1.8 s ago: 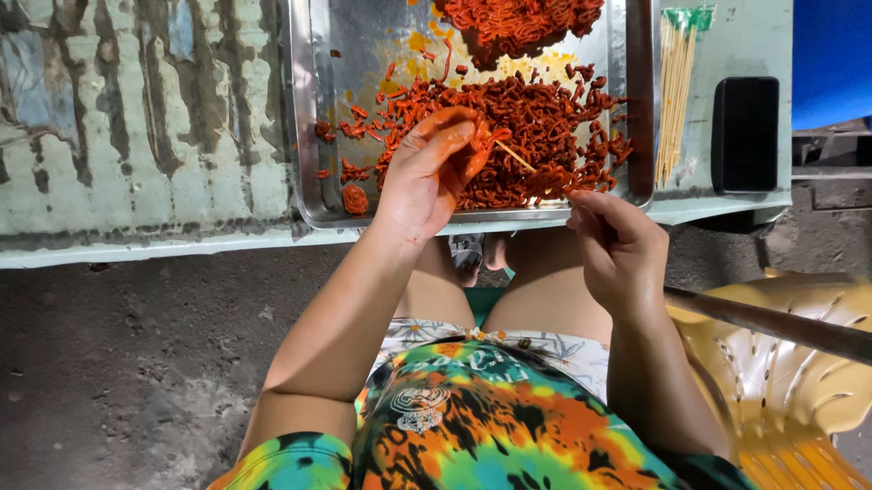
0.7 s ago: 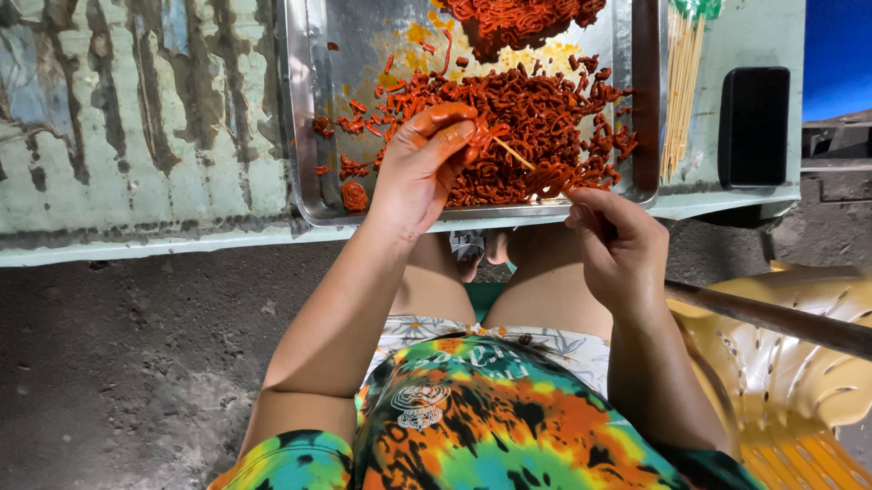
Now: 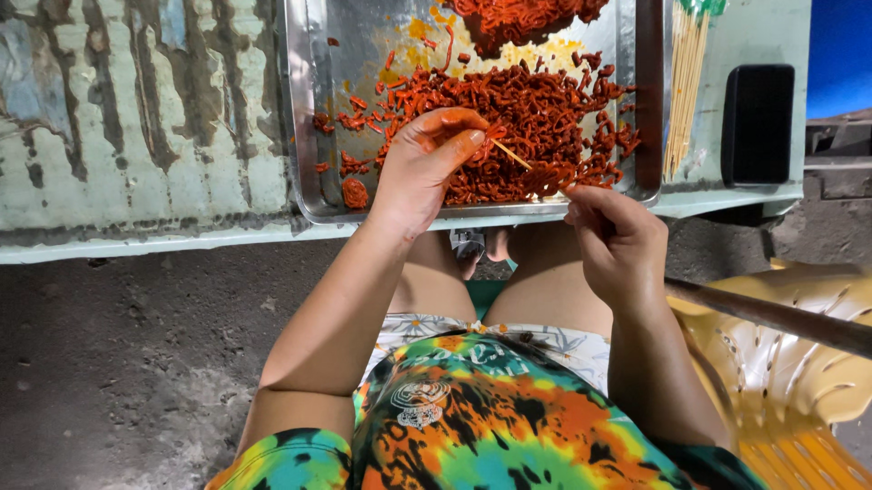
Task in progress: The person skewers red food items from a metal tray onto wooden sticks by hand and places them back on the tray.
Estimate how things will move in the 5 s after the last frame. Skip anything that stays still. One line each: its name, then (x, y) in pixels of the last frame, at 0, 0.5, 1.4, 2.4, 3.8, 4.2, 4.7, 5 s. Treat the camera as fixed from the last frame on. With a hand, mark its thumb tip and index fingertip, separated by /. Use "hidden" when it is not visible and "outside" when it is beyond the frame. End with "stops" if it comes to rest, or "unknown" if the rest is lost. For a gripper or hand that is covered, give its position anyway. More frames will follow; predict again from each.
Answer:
wooden skewer with red food: (540, 173) (533, 173) (526, 167) (611, 132) (614, 140) (575, 145) (548, 152) (544, 158)
red marinated food strand: (492, 133) (491, 134) (522, 161) hidden hidden hidden hidden hidden
red marinated food strand: hidden hidden hidden hidden hidden hidden (433, 112) (443, 128)
left hand: (473, 139)/(477, 122) (476, 138)/(480, 124) (516, 165)/(517, 158) (466, 117)/(454, 88) (419, 151)/(435, 132) (434, 143)/(426, 128) (435, 121)/(432, 110) (433, 131)/(448, 109)
right hand: (578, 207)/(574, 191) (571, 209)/(567, 192) (556, 205)/(555, 189) (608, 187)/(591, 185) (607, 176)/(608, 165) (586, 189)/(585, 179) (579, 195)/(576, 182) (579, 198)/(575, 185)

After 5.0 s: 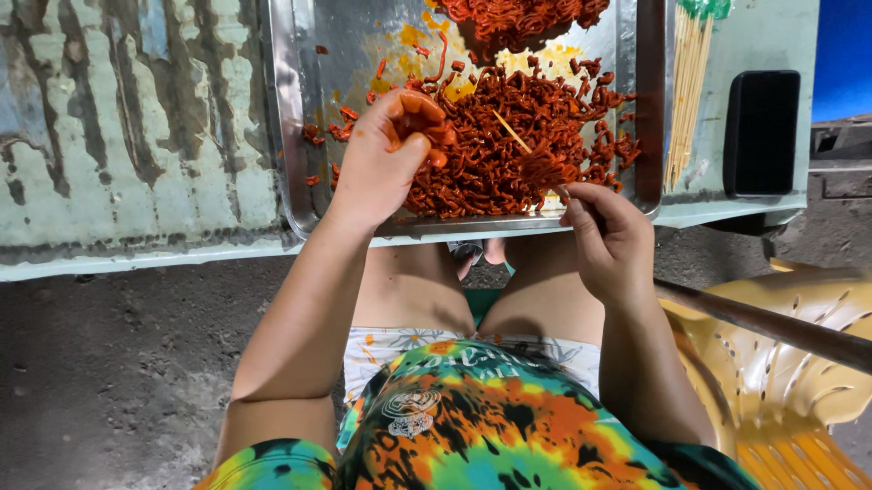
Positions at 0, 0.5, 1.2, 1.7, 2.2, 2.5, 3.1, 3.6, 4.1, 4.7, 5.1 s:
wooden skewer with red food: (538, 162) (523, 171) (511, 181) (510, 176) (511, 177) (517, 174) (513, 176) (521, 162) (529, 157) (519, 170) (518, 172)
red marinated food strand: (436, 132) (444, 127) (450, 137) (445, 133) (450, 132) (454, 132) (461, 135) (471, 125) (484, 115) (465, 130) (464, 133)
left hand: (425, 135)/(441, 114) (430, 123)/(437, 109) (441, 137)/(436, 110) (434, 132)/(430, 102) (442, 137)/(437, 108) (439, 131)/(440, 117) (447, 143)/(450, 129) (473, 163)/(468, 137) (478, 151)/(475, 115) (429, 112)/(416, 83) (446, 130)/(431, 107)
right hand: (573, 203)/(570, 190) (566, 209)/(563, 192) (556, 214)/(549, 197) (556, 212)/(548, 195) (556, 212)/(549, 195) (561, 207)/(555, 191) (557, 208)/(552, 192) (551, 202)/(547, 185) (562, 200)/(559, 182) (561, 208)/(557, 192) (560, 204)/(557, 190)

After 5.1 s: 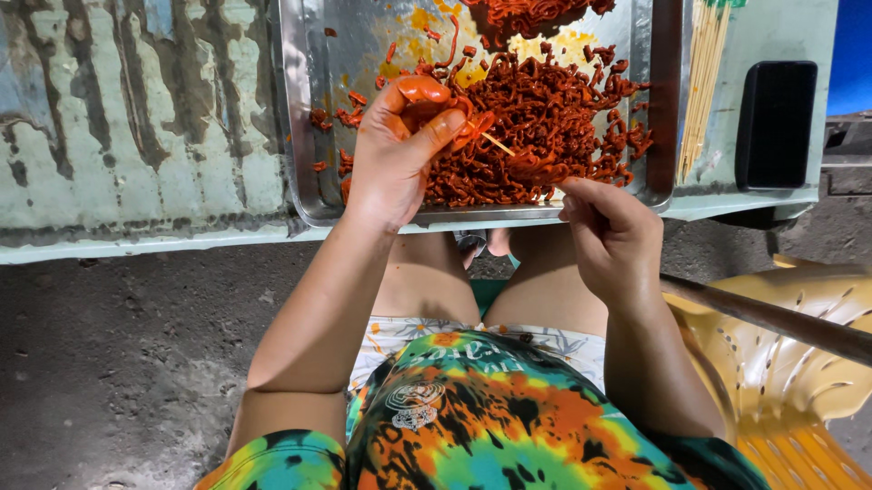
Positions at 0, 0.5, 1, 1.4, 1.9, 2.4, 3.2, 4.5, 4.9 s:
wooden skewer with red food: (526, 165) (525, 161) (521, 161) (527, 155) (522, 163) (523, 163) (508, 151) (512, 160) (504, 166)
red marinated food strand: (473, 124) (473, 116) (480, 122) (479, 116) (473, 125) (480, 121) (494, 140) hidden hidden
left hand: (454, 121)/(439, 97) (444, 115)/(446, 99) (462, 124)/(465, 106) (459, 142)/(455, 119) (440, 115)/(438, 98) (457, 124)/(455, 104) (473, 133)/(473, 123) (427, 124)/(434, 109) (439, 128)/(435, 101)
right hand: (569, 198)/(566, 183) (569, 195)/(566, 180) (566, 198)/(562, 183) (567, 198)/(564, 180) (564, 200)/(561, 184) (565, 200)/(564, 185) (543, 192)/(540, 176) (560, 202)/(556, 184) (561, 212)/(554, 188)

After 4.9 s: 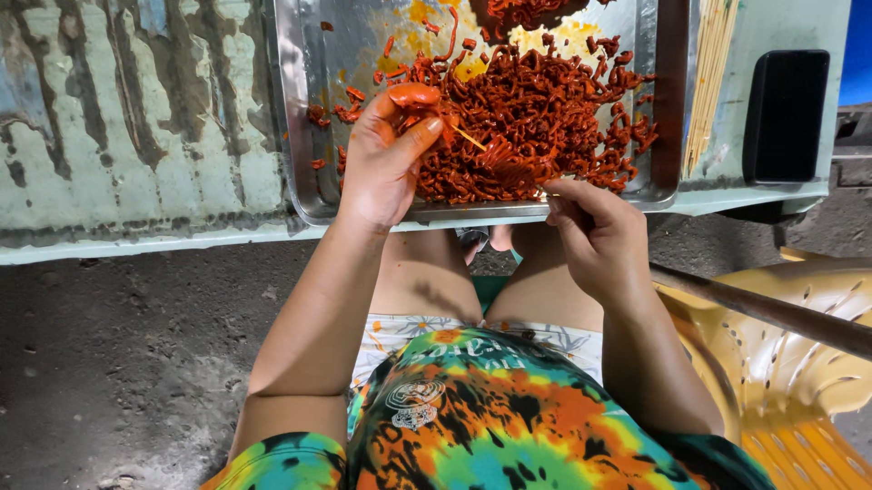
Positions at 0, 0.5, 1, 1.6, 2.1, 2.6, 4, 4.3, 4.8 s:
wooden skewer with red food: (501, 161) (500, 166) (507, 158) (503, 160) (499, 154) (508, 151) (626, 123) (661, 118) (607, 119)
red marinated food strand: (444, 122) (453, 133) (458, 120) (488, 143) hidden hidden hidden hidden hidden
left hand: (433, 123)/(429, 95) (442, 127)/(440, 100) (440, 120)/(446, 109) (479, 141)/(485, 131) (491, 148)/(484, 117) (529, 171)/(523, 149) (535, 157)/(531, 95) (591, 106)/(598, 79) (437, 156)/(468, 129)
right hand: (559, 208)/(553, 184) (557, 212)/(550, 190) (555, 199)/(552, 182) (551, 203)/(543, 181) (532, 191)/(527, 182) (544, 201)/(545, 200) (634, 182)/(628, 183) (660, 177)/(649, 179) (626, 175)/(618, 175)

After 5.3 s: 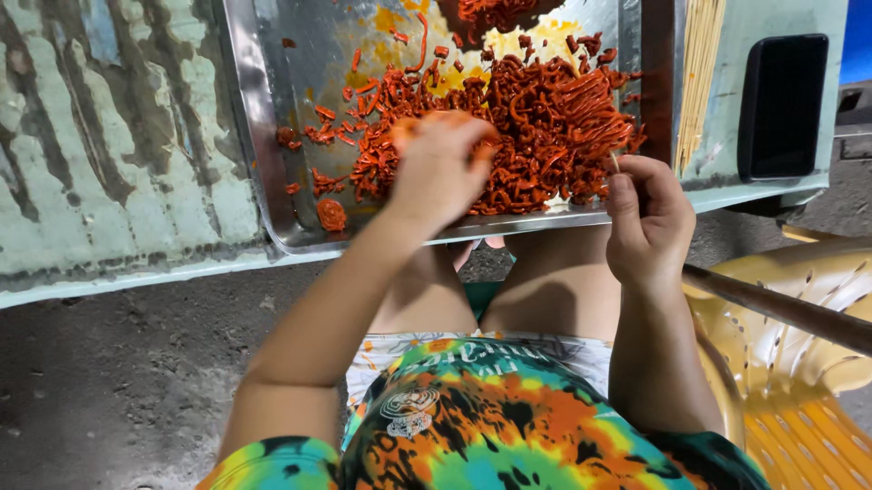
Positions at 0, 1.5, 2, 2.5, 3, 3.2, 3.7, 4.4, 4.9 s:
wooden skewer with red food: (594, 114) (512, 174) (513, 170) (513, 171) (503, 159) (496, 156) (469, 137) (640, 97) (643, 107)
red marinated food strand: hidden (452, 140) (456, 140) (467, 141) (482, 141) (476, 138) hidden hidden hidden
left hand: (490, 150)/(491, 136) (440, 137)/(438, 106) (435, 134)/(440, 122) (454, 141)/(458, 123) (484, 148)/(480, 126) (481, 146)/(478, 125) (480, 158)/(469, 114) (496, 121)/(495, 92) (520, 102)/(509, 93)
right hand: (619, 175)/(616, 162) (570, 218)/(568, 205) (568, 215)/(569, 203) (566, 215)/(565, 200) (548, 204)/(545, 194) (540, 202)/(535, 193) (530, 180)/(530, 169) (663, 156)/(665, 150) (661, 167)/(660, 167)

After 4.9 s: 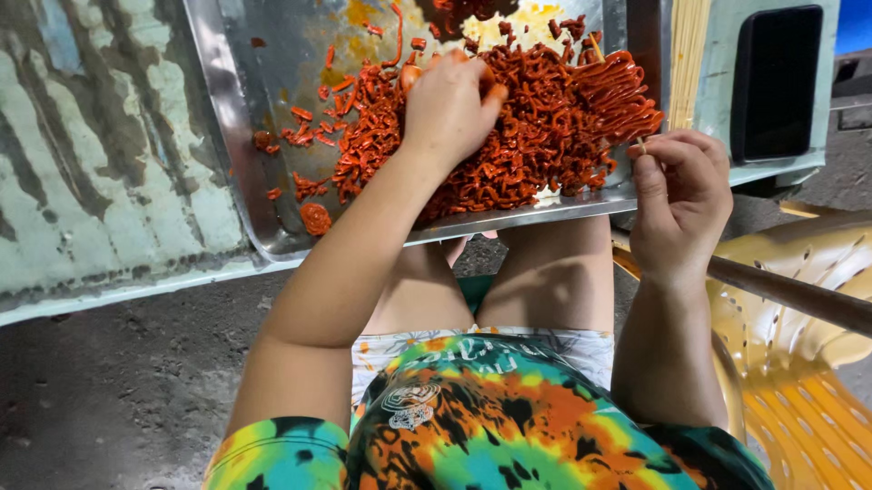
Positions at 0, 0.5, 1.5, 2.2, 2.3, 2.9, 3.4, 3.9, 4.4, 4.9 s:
wooden skewer with red food: (619, 97) (566, 126) (484, 163) (483, 158) (483, 158) (481, 159) (483, 150) (470, 159) stops
red marinated food strand: hidden (454, 96) (423, 131) (430, 127) (429, 128) (444, 138) (430, 140) (416, 141) (417, 135) (422, 132)
left hand: (497, 97)/(485, 87) (457, 104)/(453, 89) (408, 117)/(404, 94) (409, 130)/(413, 115) (413, 132)/(416, 115) (431, 143)/(437, 129) (396, 147)/(386, 129) (396, 125)/(379, 100) (414, 138)/(399, 111) (407, 136)/(408, 115)
right hand: (640, 158)/(639, 158) (602, 179)/(607, 171) (544, 202)/(545, 195) (543, 198)/(544, 189) (541, 199)/(542, 190) (535, 201)/(536, 193) (538, 194)/(541, 186) (535, 201)/(537, 193) stops

